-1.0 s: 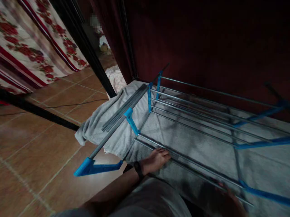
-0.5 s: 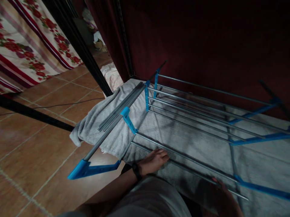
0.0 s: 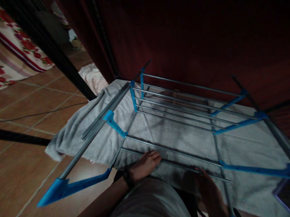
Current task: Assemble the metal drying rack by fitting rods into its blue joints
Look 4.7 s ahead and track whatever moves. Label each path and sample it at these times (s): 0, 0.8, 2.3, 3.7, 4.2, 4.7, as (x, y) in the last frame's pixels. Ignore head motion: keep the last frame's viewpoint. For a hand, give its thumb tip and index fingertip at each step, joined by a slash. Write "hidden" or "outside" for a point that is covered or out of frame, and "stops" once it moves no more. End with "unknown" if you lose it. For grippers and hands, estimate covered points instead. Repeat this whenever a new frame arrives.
gray metal rod: (174, 164) (166, 162) (174, 158) (178, 156) (177, 153) (178, 152)
left hand: (156, 163)/(159, 164) (158, 163)/(161, 160) (159, 159)/(162, 155) (160, 156)/(163, 153) (161, 154)/(164, 150) (162, 152)/(165, 150)
right hand: (198, 181)/(197, 173) (199, 172)/(194, 172) (208, 162)/(202, 159) unknown

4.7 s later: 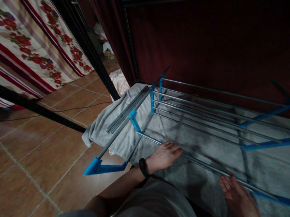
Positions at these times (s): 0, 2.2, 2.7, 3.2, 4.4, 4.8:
gray metal rod: (195, 160) (196, 161) (195, 160) (183, 151) (197, 155) (201, 155)
left hand: (177, 156)/(181, 154) (178, 156)/(181, 155) (179, 157)/(183, 154) (176, 152)/(183, 151) (179, 153)/(189, 150) (182, 153)/(191, 150)
right hand: (232, 178)/(227, 177) (228, 180)/(224, 175) (229, 184)/(227, 179) (235, 175)/(231, 174) outside outside

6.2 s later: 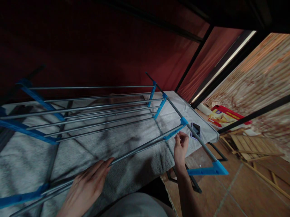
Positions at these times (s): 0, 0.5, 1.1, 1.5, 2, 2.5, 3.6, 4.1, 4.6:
gray metal rod: (125, 156) (125, 157) (122, 157) (119, 158) (123, 157) (117, 157) (118, 154) (117, 153) (115, 154)
left hand: (106, 172)/(114, 160) (107, 173)/(115, 161) (103, 175)/(115, 160) (99, 176)/(112, 161) (101, 173)/(109, 158) (101, 171)/(107, 158) outside outside outside
right hand: (178, 135)/(179, 133) (170, 134)/(167, 133) (170, 133)/(167, 131) (166, 134)/(163, 133) (143, 161)/(139, 164) (143, 156)/(138, 149) (133, 151)/(120, 149) (132, 152)/(119, 148) (130, 152)/(119, 149)

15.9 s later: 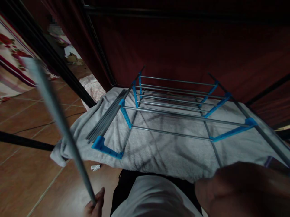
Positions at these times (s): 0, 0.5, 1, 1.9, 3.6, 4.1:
gray metal rod: (68, 136) (163, 161) (165, 157) (168, 148) (173, 147) (175, 146)
left hand: (104, 196)/(106, 193) (121, 180)/(123, 181) unknown

